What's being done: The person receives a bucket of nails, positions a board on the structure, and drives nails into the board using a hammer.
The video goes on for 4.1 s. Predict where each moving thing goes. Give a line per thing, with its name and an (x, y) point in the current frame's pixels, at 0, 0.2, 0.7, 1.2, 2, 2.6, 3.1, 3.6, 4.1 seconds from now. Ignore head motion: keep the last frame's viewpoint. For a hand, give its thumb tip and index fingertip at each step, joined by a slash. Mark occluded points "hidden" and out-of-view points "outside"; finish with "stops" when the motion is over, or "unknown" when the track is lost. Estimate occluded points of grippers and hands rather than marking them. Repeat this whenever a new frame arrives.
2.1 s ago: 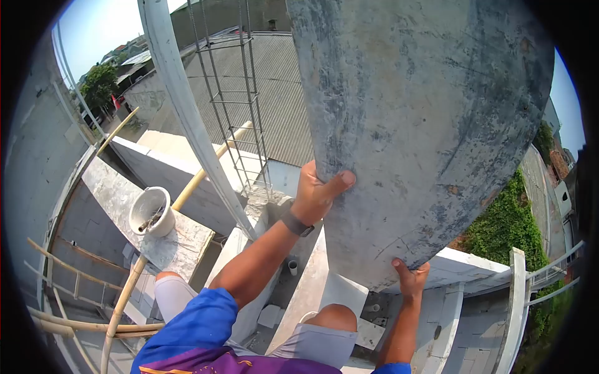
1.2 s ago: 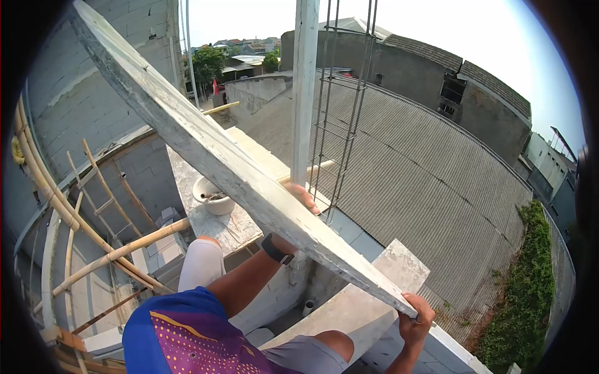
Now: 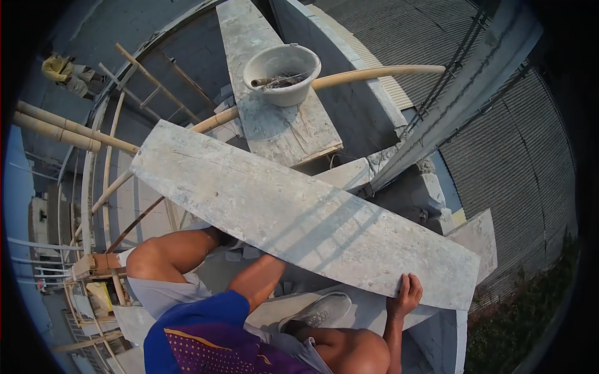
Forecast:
long grey board: (304, 222) (300, 218) (291, 216) (306, 210) (313, 231) stops
white bucket of nails: (282, 76) (282, 76) (282, 76) (282, 76) (286, 100) (276, 108) (270, 103) stops
claw hammer: (271, 81) (271, 81) (271, 81) (271, 81) (271, 81) (290, 122) (350, 229) (373, 266) (422, 283)
left hand: (298, 210)/(313, 206) (298, 217)/(312, 214) (306, 233)/(320, 233) (330, 215)/(333, 222) (283, 129)/(287, 129) (277, 135)/(276, 134) (260, 98)/(258, 91) (257, 106)/(260, 101) (235, 116)/(231, 114)
right hand: (398, 286)/(406, 276) (396, 283)/(402, 271) (387, 282)/(398, 266) (376, 286)/(400, 265) (355, 237)/(362, 231) (277, 119)/(279, 117) (348, 249)/(353, 246) (364, 285)/(367, 284) (409, 294)/(412, 295)

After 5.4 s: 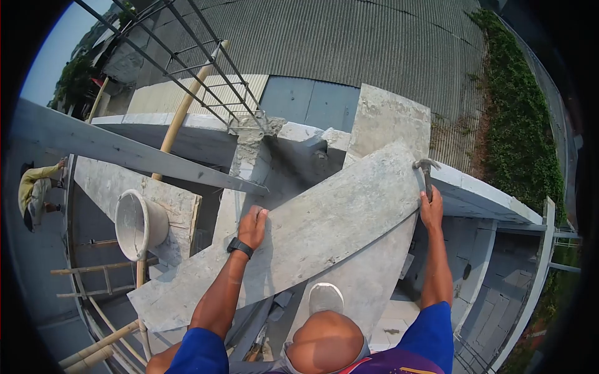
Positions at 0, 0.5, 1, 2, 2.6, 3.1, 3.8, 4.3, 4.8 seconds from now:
long grey board: (299, 234) (312, 231) (297, 249) stops
claw hammer: (428, 180) (427, 179) (424, 179) (413, 181) (395, 192) (397, 193) (391, 196) (394, 201) (328, 220)
steel nail: hidden (355, 174) (385, 156) (387, 162) (388, 162) (388, 161) (380, 158) hidden hidden
left hand: (264, 212)/(263, 214) (357, 174)/(357, 169) (389, 155)/(387, 150) (390, 159)/(391, 154) (388, 162)/(391, 154) (389, 159)/(391, 154) (383, 163)/(385, 151) (215, 226)/(213, 222) (144, 226)/(143, 220)
right hand: (422, 193)/(429, 185) (422, 193)/(431, 185) (418, 194)/(429, 188) (408, 193)/(412, 195) (397, 200)/(404, 189) (399, 198)/(406, 190) (391, 208)/(399, 204) (397, 217)/(396, 225) (338, 233)/(343, 243)

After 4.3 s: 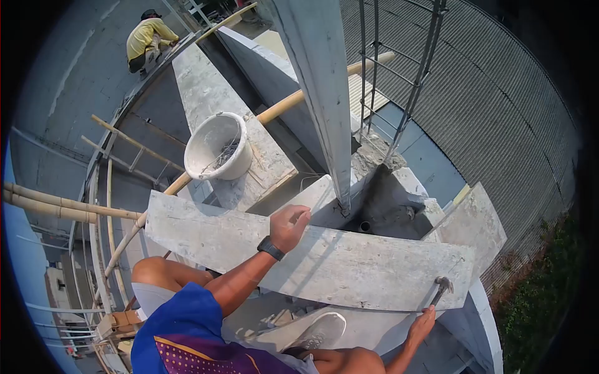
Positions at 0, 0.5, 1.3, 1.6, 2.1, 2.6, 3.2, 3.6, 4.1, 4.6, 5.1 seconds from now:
claw hammer: (439, 294) (391, 274) (390, 273) (390, 274) (393, 278) (423, 316) (418, 318) (423, 330) (445, 327) (440, 321) (437, 323)
steel nail: hidden hidden hidden hidden (317, 211) (419, 276) (453, 294) (453, 297) (453, 301) stops
left hand: (307, 214)/(307, 210) (223, 154)/(225, 148) (221, 154)/(218, 155) (213, 144)/(211, 146) (306, 217)/(308, 205) (423, 281)/(429, 277) (454, 295)/(460, 295) (454, 300)/(459, 298) (453, 303)/(460, 301) stops
right hand: (433, 307)/(425, 311) (390, 290)/(385, 299) (387, 290)/(381, 297) (387, 290)/(381, 295) (390, 294)/(382, 298) (415, 329)/(409, 332) (411, 328)/(404, 328) (414, 337)/(406, 334) (435, 334)/(436, 333) (432, 329)/(437, 331) (430, 330)/(434, 331)

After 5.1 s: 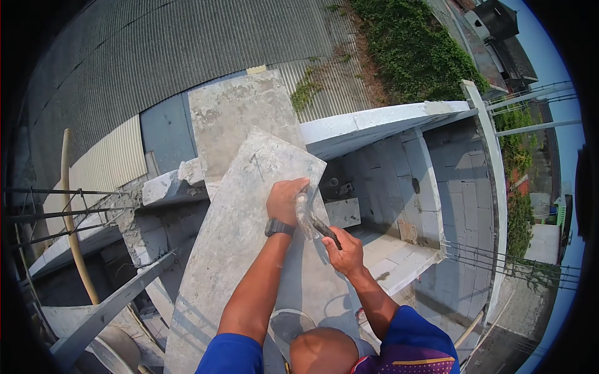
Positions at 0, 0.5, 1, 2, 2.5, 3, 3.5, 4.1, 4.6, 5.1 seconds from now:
claw hammer: (318, 224) (318, 224) (328, 230) (322, 212) (323, 222) (328, 228) (277, 259) (218, 310) (236, 269) (240, 267)
steel nail: (304, 189) (303, 189) (304, 188) (302, 190) (302, 189) (301, 190) (193, 313) hidden hidden hidden
left hand: (303, 193)/(307, 182) (305, 192)/(308, 182) (306, 190)/(307, 182) (311, 187)/(308, 182) (307, 183)/(305, 178) (307, 189)/(305, 179) (197, 308)/(192, 303) (109, 364)/(109, 362) (117, 349)/(113, 341) (120, 349)/(116, 343)
right hand: (322, 239)/(328, 230) (325, 240)/(333, 229) (331, 243)/(339, 230) (330, 228)/(339, 221) (329, 237)/(339, 229) (332, 242)/(340, 234) (289, 274)/(295, 269) (231, 317)/(247, 307) (259, 280)/(254, 263) (264, 278)/(255, 261)

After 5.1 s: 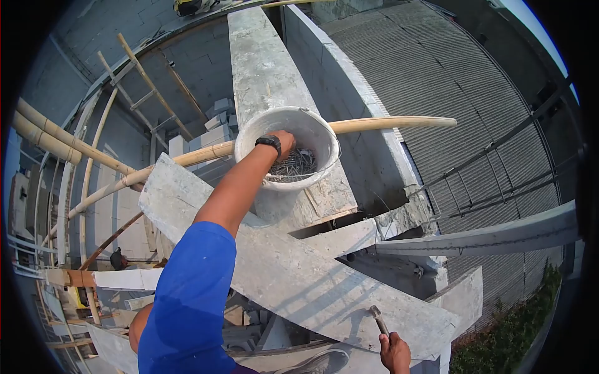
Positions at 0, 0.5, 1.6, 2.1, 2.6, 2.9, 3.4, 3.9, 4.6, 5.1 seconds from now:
claw hammer: (380, 323) (379, 323) (384, 323) (383, 324) (380, 322) (382, 323) (410, 364) (404, 366) (401, 366) (409, 363)
steel nail: hidden hidden hidden (301, 133) (297, 133) (308, 145) (407, 339) (446, 343) (445, 337) (445, 337)
left hand: (282, 153)/(288, 148) (285, 147)/(281, 146) (303, 168)/(305, 160) (304, 138)/(304, 138) (300, 136)/(302, 131) (296, 122)/(297, 113) (409, 333)/(408, 327) (446, 347)/(449, 343) (445, 342)/(446, 339) (443, 340)/(444, 337)
right hand: (378, 344)/(385, 334) (376, 342)/(385, 335) (383, 341)/(391, 334) (382, 341)/(390, 336) (381, 335)/(390, 343) (384, 337)/(388, 344) (403, 373)/outside outside outside (405, 372)/(397, 373)

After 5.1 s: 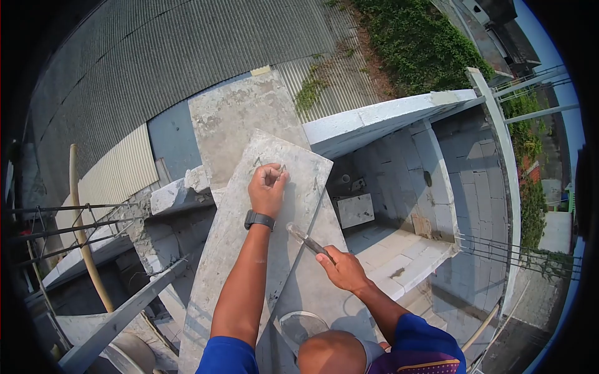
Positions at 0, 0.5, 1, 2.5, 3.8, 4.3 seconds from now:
claw hammer: (310, 243) (310, 242) (317, 229) (303, 198) (300, 223) (302, 220)
right hand: (320, 257)/(325, 256) (320, 256)/(325, 255) (324, 246)/(330, 241) (317, 212)/(325, 203) (309, 233)/(319, 217) (311, 230)/(319, 215)

